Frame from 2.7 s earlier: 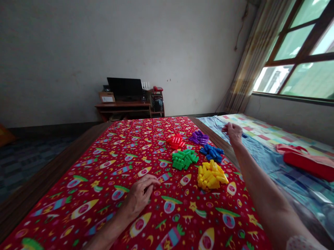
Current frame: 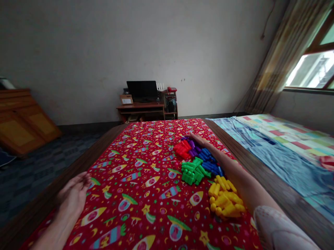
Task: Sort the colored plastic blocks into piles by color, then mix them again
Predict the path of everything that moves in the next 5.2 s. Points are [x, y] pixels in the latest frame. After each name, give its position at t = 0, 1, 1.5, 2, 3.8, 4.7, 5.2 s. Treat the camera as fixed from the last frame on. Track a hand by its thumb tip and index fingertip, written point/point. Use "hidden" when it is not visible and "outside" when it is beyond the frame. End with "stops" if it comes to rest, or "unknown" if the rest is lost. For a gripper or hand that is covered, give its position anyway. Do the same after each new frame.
pile of colored plastic blocks: [206, 172] [185, 198] [181, 197] [152, 210] [118, 193] [117, 188] [118, 185]
left hand: [88, 183]/[84, 176] [96, 179]/[95, 174] [98, 175]/[101, 170] [102, 174]/[109, 166] [114, 155]/[121, 157] [112, 225]/[105, 189] [122, 153]/[126, 147]
right hand: [189, 133]/[184, 138] [206, 154]/[203, 162] [229, 186]/[221, 176] [155, 162]/[153, 164] [155, 165]/[154, 159] [128, 213]/[119, 186] [137, 151]/[137, 144]

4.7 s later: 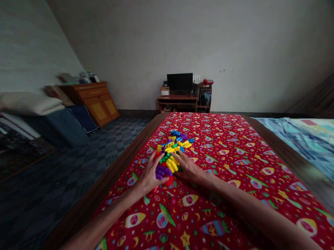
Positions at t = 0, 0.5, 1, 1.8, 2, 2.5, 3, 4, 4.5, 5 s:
pile of colored plastic blocks: [170, 156] [173, 153] [173, 160] [175, 161] [171, 161] [172, 167] [175, 166] [177, 165] [183, 166] [195, 171]
left hand: [166, 178]/[163, 154] [172, 132]/[174, 129] [181, 137]/[183, 138] [187, 139]/[186, 141] [169, 137]/[173, 137] [175, 145]/[180, 142] [168, 193]/[162, 162] [171, 137]/[174, 136] [186, 131]/[188, 131] [204, 147]/[208, 139]
right hand: [176, 175]/[171, 155] [182, 133]/[181, 127] [179, 134]/[176, 140] [193, 139]/[188, 144] [187, 141]/[180, 143] [186, 153]/[181, 150] [187, 192]/[181, 169] [213, 148]/[209, 148] unknown

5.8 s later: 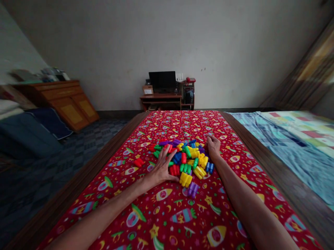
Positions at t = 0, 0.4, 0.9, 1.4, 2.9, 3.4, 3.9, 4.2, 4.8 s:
pile of colored plastic blocks: [185, 160] [191, 158] [194, 158] [193, 157] [180, 154] stops
blue plastic block: hidden hidden hidden hidden [194, 144] [226, 136] hidden hidden hidden
blue plastic block: hidden hidden hidden hidden [197, 135] [197, 135] [197, 135] [197, 135] [222, 132]
left hand: [180, 182]/[176, 150] [156, 148]/[156, 136] [176, 136]/[179, 135] [218, 204]/[226, 194] [155, 135]/[160, 134] [157, 136]/[161, 138] stops
right hand: [208, 137]/[204, 136] [211, 135]/[208, 134] [205, 134]/[196, 135] [212, 131]/[199, 134] [192, 145]/[191, 145] [231, 135]/[231, 135] unknown

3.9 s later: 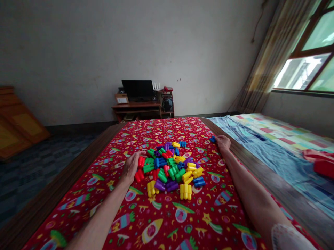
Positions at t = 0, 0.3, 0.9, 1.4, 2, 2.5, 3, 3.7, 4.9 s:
blue plastic block: [183, 144] [183, 144] [207, 137] [214, 139] hidden hidden hidden hidden hidden
blue plastic block: [177, 151] [177, 151] [177, 151] [176, 151] [207, 140] [211, 139] hidden hidden hidden
blue plastic block: hidden hidden hidden hidden [172, 148] [171, 147] [179, 142] [209, 140] hidden
blue plastic block: hidden hidden hidden [163, 161] [163, 161] [163, 161] [163, 161] [163, 161] [195, 135]
left hand: [140, 152]/[146, 154] [140, 151]/[145, 153] [141, 152]/[145, 152] [142, 154]/[146, 154] [143, 155]/[146, 156] [143, 155]/[146, 155] [143, 154]/[147, 156] [143, 155]/[146, 155] [147, 157]/[151, 154]

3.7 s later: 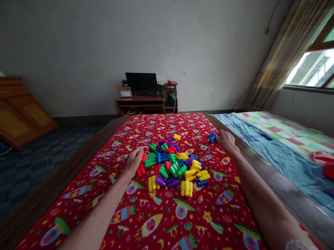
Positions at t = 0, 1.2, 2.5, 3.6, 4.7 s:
blue plastic block: [164, 157] [198, 132] hidden hidden hidden
blue plastic block: [159, 158] [159, 158] [209, 131] hidden hidden
blue plastic block: [202, 183] [202, 183] [202, 183] [202, 183] [199, 175]
left hand: [144, 149]/[148, 150] [148, 152]/[152, 149] [149, 152]/[152, 150] [149, 152]/[152, 150] [193, 186]/[196, 171]
right hand: [215, 134]/[217, 136] [197, 131]/[195, 131] [208, 133]/[206, 130] [206, 137]/[205, 138] [198, 172]/[197, 170]

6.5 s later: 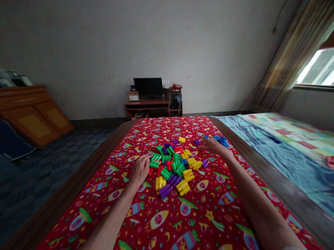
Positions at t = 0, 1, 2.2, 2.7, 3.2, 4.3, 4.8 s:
left hand: [148, 159]/[152, 157] [147, 159]/[150, 155] [156, 163]/[159, 159] stops
right hand: [201, 149]/[198, 145] [174, 141]/[173, 139] [189, 143]/[191, 143] [165, 157]/[161, 154] [185, 145]/[186, 140] [196, 151]/[194, 153] [207, 140]/[203, 140]

